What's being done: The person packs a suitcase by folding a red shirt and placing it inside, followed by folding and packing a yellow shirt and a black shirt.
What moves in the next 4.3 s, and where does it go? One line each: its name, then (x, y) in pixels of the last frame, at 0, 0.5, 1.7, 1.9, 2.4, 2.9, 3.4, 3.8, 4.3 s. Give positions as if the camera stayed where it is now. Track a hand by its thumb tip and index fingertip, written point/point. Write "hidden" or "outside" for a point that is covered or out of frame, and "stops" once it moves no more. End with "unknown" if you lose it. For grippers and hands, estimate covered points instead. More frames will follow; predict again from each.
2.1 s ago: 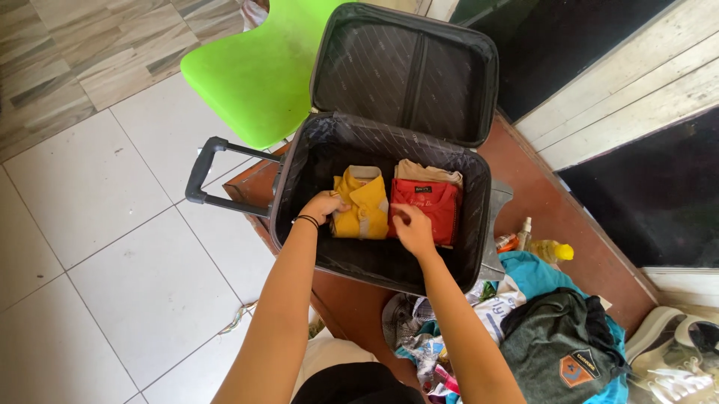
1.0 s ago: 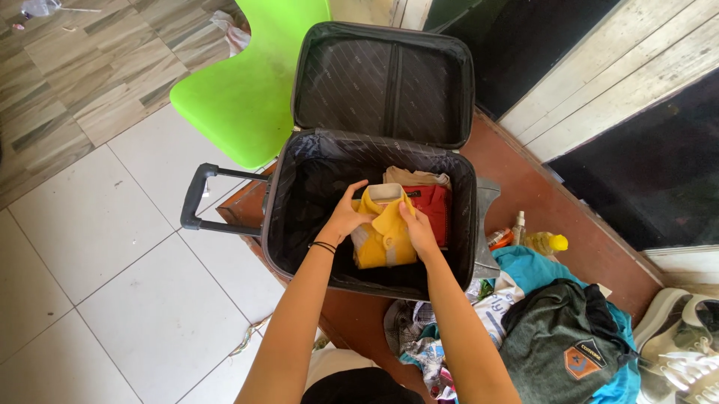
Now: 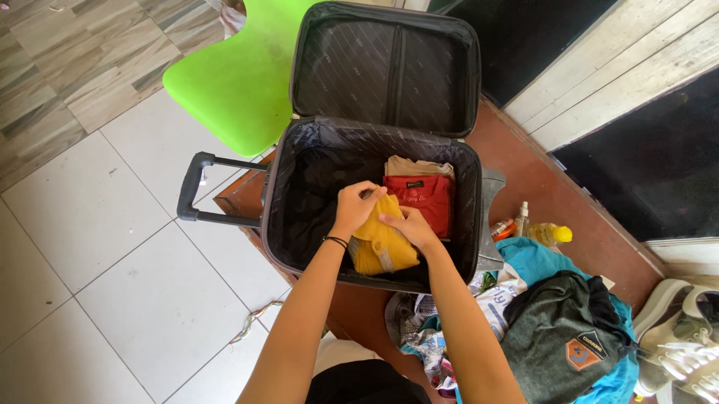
yellow collared shirt: (382, 236) (389, 195) (386, 206) (392, 209) (394, 209) (379, 198) (420, 199) (422, 199) (417, 191)
left hand: (382, 190)/(376, 192) (364, 186)/(368, 192) (378, 188)/(377, 185) (378, 194)/(381, 186) (388, 204)/(383, 185) (360, 180)/(357, 171) (407, 196)/(397, 178) (408, 196)/(394, 166) (419, 214)/(436, 196)
right hand: (380, 217)/(381, 213) (413, 196)/(409, 192) (400, 202)/(402, 195) (403, 201)/(402, 195) (399, 202)/(402, 193) (397, 207)/(400, 197) (428, 223)/(452, 200) (408, 256)/(427, 209) (407, 258)/(428, 215)

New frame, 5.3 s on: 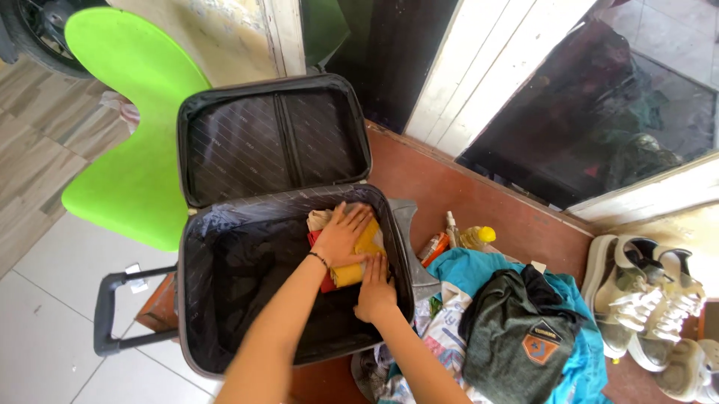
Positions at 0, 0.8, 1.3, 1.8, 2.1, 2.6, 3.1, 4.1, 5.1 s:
black and dark green shirt with brown elbow patches: (518, 333) (518, 333) (518, 333) (518, 333) (543, 350) (535, 348) (531, 357) (537, 332) (573, 358)
left hand: (368, 255)/(370, 213) (305, 232)/(303, 224) (334, 240)/(320, 231) (333, 243)/(311, 225) (480, 320)/(485, 307) (512, 320)/(525, 303) (510, 366)/(512, 325) (455, 295)/(446, 296) (514, 370)/(506, 378)
right hand: (358, 310)/(374, 258) (354, 310)/(374, 259) (353, 309)/(373, 258) (407, 297)/(417, 269) (516, 343)/(545, 331) (543, 373)/(565, 352) (550, 354)/(566, 333) outside/(535, 399) (628, 388)/(627, 346)

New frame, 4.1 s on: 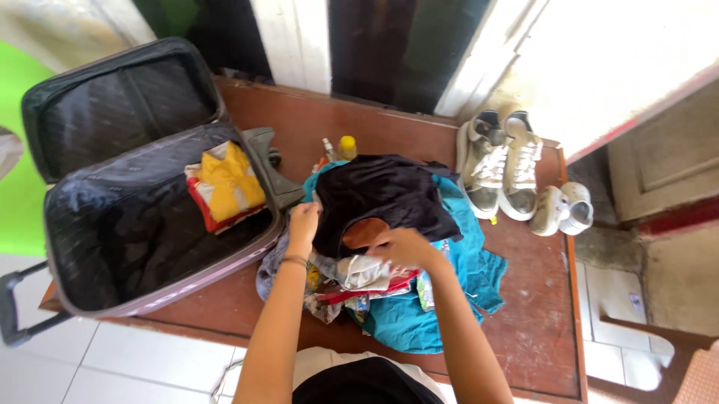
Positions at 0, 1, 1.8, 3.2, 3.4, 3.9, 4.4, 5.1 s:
black and dark green shirt with brown elbow patches: (380, 204) (383, 204) (372, 199) (379, 210) (380, 215) (376, 229) (377, 225) (384, 223)
left hand: (320, 202)/(318, 207) (341, 230)/(342, 240) (305, 217)/(297, 219) (278, 205)/(277, 217) (308, 243)/(298, 249) (305, 245)/(295, 247) (309, 229)/(304, 231) (322, 240)/(317, 216)
right hand: (371, 255)/(373, 250) (415, 208)/(417, 180) (390, 234)/(386, 225) (477, 209)/(468, 208) (458, 228)/(454, 232) (454, 230)/(461, 224) (325, 213)/(327, 217) (365, 194)/(367, 188)

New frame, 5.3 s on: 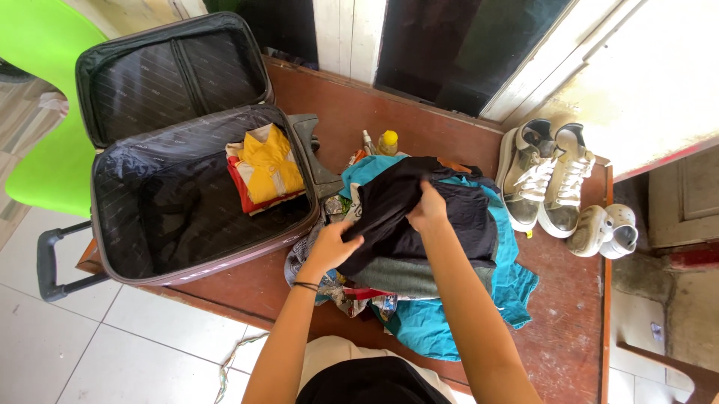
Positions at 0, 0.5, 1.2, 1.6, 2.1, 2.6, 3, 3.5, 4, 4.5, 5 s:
left hand: (362, 239)/(358, 227) (341, 245)/(334, 237) (368, 231)/(366, 217) (376, 228)/(364, 225) (368, 242)/(355, 236) (372, 244)/(362, 231) (379, 230)/(370, 229) (381, 226)/(372, 216) (358, 224)/(350, 224) (347, 225)/(341, 224) (363, 196)/(356, 186)
right hand: (422, 177)/(408, 174) (449, 213)/(450, 203) (457, 246)/(475, 232) (489, 241)/(500, 226) (469, 268)/(471, 259) (481, 273)/(484, 246) (473, 268)/(484, 258) (498, 256)/(503, 250) (499, 254)/(494, 255) (508, 261)/(500, 256) (500, 248)/(497, 252)

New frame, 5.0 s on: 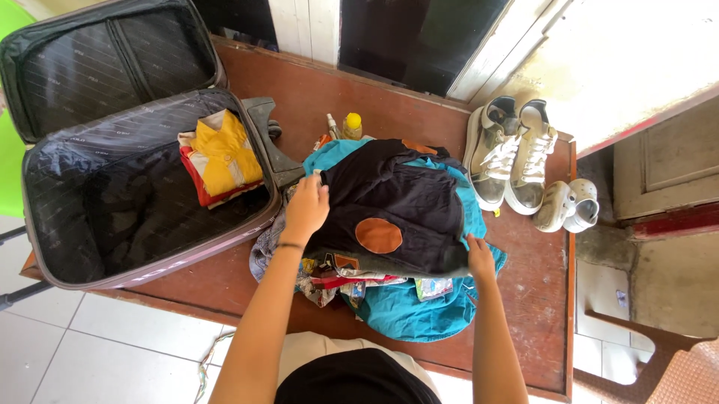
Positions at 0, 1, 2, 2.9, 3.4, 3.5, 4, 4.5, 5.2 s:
left hand: (325, 188)/(318, 178) (331, 156)/(327, 150) (349, 203)/(348, 195) (331, 192)/(324, 193) (332, 182)/(332, 174) (333, 190)/(331, 182) (330, 234)/(339, 211) (321, 226)/(328, 221) (343, 198)/(339, 195)
right hand: (469, 233)/(467, 237) (473, 187)/(468, 185) (439, 243)/(447, 238) (459, 227)/(467, 224) (490, 204)/(488, 204) (485, 205)/(485, 205) (466, 224)/(478, 210) (470, 228)/(486, 218) (454, 237)/(464, 223)

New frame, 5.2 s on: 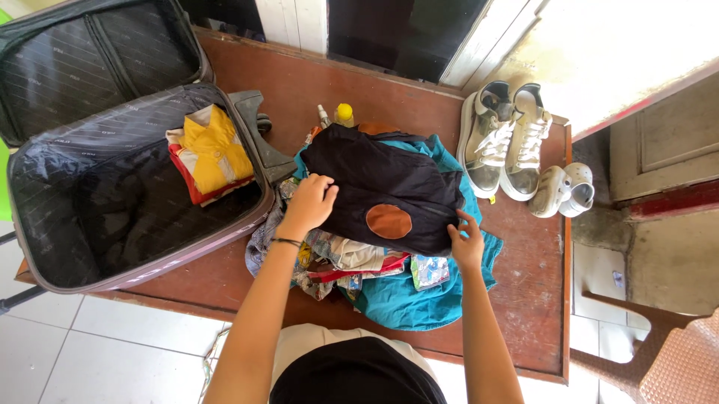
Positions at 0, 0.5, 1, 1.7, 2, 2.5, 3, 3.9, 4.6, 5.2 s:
black and dark green shirt with brown elbow patches: (385, 192) (386, 193) (382, 192) (378, 202) (377, 205) (379, 205) (379, 205) (377, 207) (376, 206) (371, 217)
left hand: (336, 189)/(331, 186) (339, 176)/(334, 177) (311, 196)/(305, 204) (307, 223)/(301, 202) (330, 237)/(326, 226) (346, 255)/(342, 251) (344, 217)/(341, 210) (326, 153)/(312, 147) (306, 128)/(308, 135) (334, 181)/(329, 188)
right hand: (449, 226)/(458, 212) (457, 222)/(465, 219) (450, 225)/(461, 233) (459, 236)/(470, 234) (442, 234)/(447, 242) (451, 227)/(454, 232) (450, 237)/(450, 232) (447, 198)/(439, 174) (465, 209)/(472, 206) (454, 217)/(454, 206)

